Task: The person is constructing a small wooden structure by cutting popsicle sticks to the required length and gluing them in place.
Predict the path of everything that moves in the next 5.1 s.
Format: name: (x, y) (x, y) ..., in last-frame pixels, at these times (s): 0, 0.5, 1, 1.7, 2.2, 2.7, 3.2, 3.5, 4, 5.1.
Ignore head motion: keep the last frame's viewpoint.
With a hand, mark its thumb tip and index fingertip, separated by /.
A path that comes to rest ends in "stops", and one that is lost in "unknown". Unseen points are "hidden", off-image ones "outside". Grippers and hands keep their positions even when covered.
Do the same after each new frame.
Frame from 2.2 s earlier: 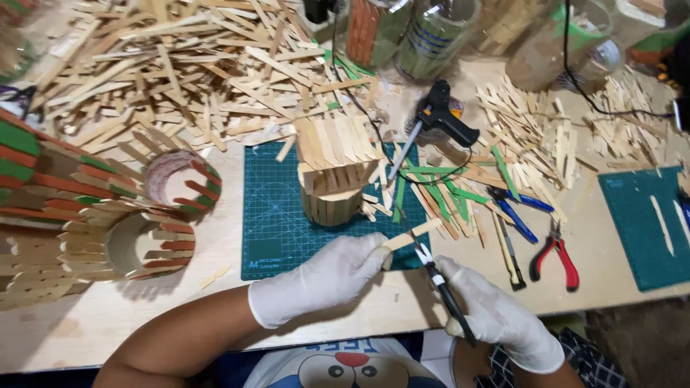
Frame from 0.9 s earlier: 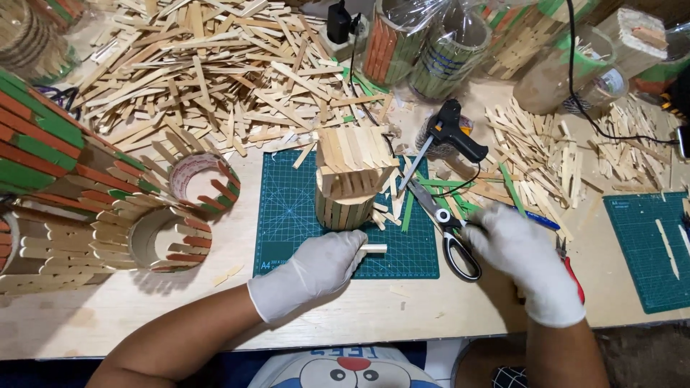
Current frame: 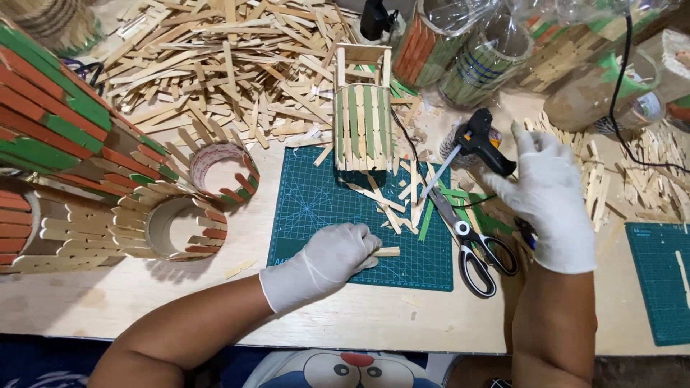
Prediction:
popsicle-stick well with roof: (362, 113) (360, 112) (374, 143) (358, 158) stops
cut popsicle stick: (384, 252) (383, 251) (386, 250) (385, 252) (383, 253) (378, 254) (380, 250) (383, 250) (391, 233) (385, 222)
left hand: (376, 257)/(367, 251) (364, 254)/(368, 250) (370, 255)/(371, 248) (368, 262)/(368, 253) (362, 262)/(364, 254) (359, 264)/(356, 254) (358, 251)/(352, 248) (363, 247)/(360, 246) (367, 246)/(367, 240) (355, 234)/(358, 219)
right hand: (484, 172)/(511, 122) (367, 66)/(381, 71) (390, 138)/(405, 108) (381, 160)/(391, 157) (410, 155)/(413, 147) (423, 261)/(440, 269) (441, 285)/(446, 287) (434, 295)/(459, 288) (461, 214)/(481, 216) (494, 167)/(492, 130)

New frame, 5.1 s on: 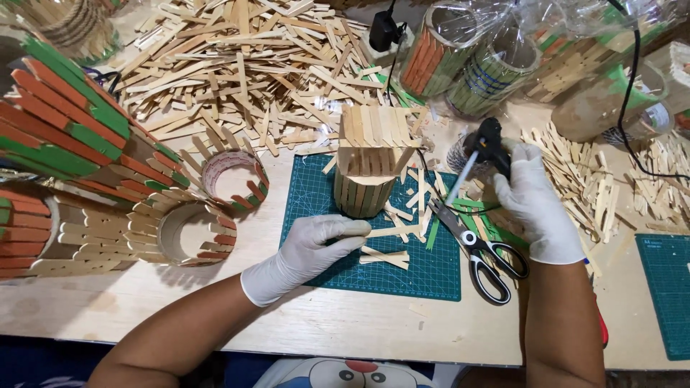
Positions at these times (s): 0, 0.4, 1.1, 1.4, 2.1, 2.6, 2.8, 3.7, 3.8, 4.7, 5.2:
black hot glue gun: (489, 148) (515, 175) (432, 251) (422, 255) (424, 260) (429, 262) (429, 268) (429, 267) (429, 263) stops
right hand: (501, 177)/(499, 141) (505, 207)/(497, 179) (420, 270)/(417, 248) (417, 276)/(409, 253) (418, 277)/(412, 256) (415, 272)/(419, 255) (415, 275)/(421, 254) (418, 275)/(426, 272) (411, 266)/(423, 270) (414, 268)/(420, 263) (414, 265)/(421, 264)

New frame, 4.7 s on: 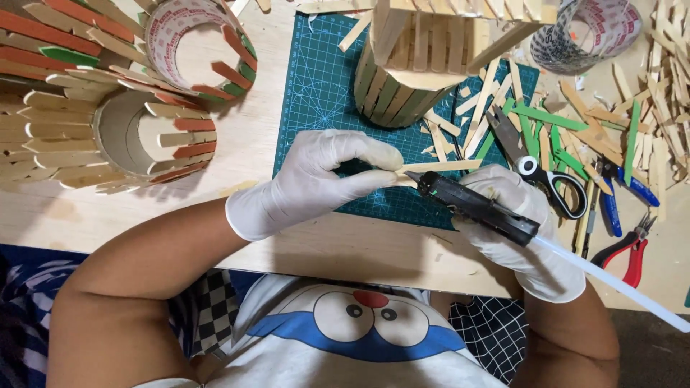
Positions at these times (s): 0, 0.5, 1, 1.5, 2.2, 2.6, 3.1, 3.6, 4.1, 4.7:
black hot glue gun: (477, 208) (473, 208) (474, 209) (468, 210) (537, 205) (554, 194) (527, 187) (521, 184) (525, 184) (525, 189)
cut popsicle stick: (440, 166) (439, 166) (441, 171) (436, 167) (434, 149) (429, 144) (429, 144) (428, 142) (426, 140) (426, 136)
left hand: (398, 179)/(397, 167) (398, 177)/(399, 166) (397, 181)/(401, 166) (393, 180)/(395, 166) (384, 166)/(383, 146) (387, 152)/(388, 136) (381, 150)/(381, 134) (378, 148)/(382, 129) stops
right hand: (453, 206)/(464, 202) (458, 208)/(467, 203) (454, 218)/(467, 198) (447, 223)/(452, 203) (500, 208)/(512, 197) (499, 199)/(504, 191) (449, 140)/(448, 143) (495, 157)/(491, 165) (508, 158)/(504, 171) (546, 172)/(544, 199)

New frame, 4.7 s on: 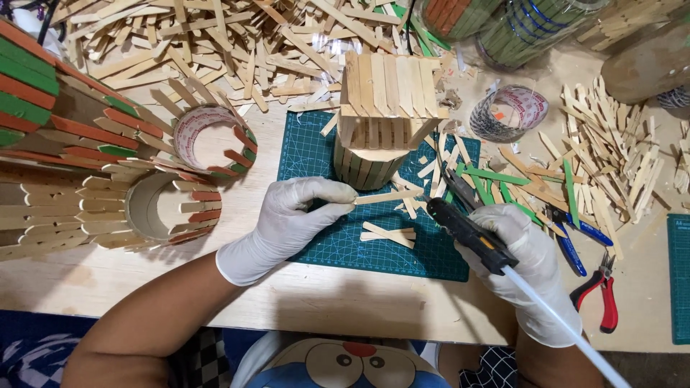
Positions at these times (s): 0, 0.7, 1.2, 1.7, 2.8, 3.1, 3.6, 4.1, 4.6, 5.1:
black hot glue gun: (471, 234) (548, 109) (546, 122) stops
cut popsicle stick: (387, 197) (391, 205) (387, 201) (389, 206) (392, 127) stops
left hand: (351, 205)/(355, 191) (353, 210)/(353, 194) (352, 204)/(353, 184) (353, 203)/(355, 185) (347, 132)/(339, 99) (355, 130)/(348, 101) (358, 124)/(351, 100) stops
right hand: (489, 220)/(491, 242) (542, 135)/(551, 118) (437, 204)/(439, 199) (430, 205)/(433, 206) (436, 138)/(441, 132) (436, 134)/(441, 133) (435, 134)/(442, 132) (425, 132)/(445, 111) (430, 128)/(451, 109) (432, 126)/(451, 109)

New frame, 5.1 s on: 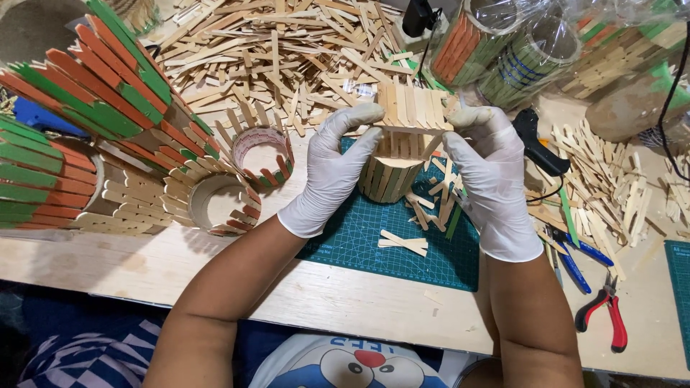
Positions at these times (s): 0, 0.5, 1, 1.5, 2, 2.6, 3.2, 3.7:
black hot glue gun: (535, 141) (535, 141) (535, 141) (528, 132) (521, 199) (472, 235) (480, 235) (457, 246)
cut popsicle stick: (403, 242) (403, 242) (403, 242) (410, 241) (415, 196) (423, 211) (422, 212) (427, 219)
left hand: (385, 130)/(381, 112) (382, 130)/(381, 113) (412, 214)/(426, 207) (386, 230)/(384, 233) (394, 225)/(400, 210) (399, 236)/(407, 217) (396, 229)/(399, 218) (393, 224)/(397, 212)
right hand: (440, 132)/(454, 119) (440, 134)/(452, 120) (610, 129)/(600, 115) (532, 160)/(542, 138) (513, 220)/(507, 175) (458, 262)/(437, 228) (471, 259)/(453, 229) (457, 232)/(444, 244)

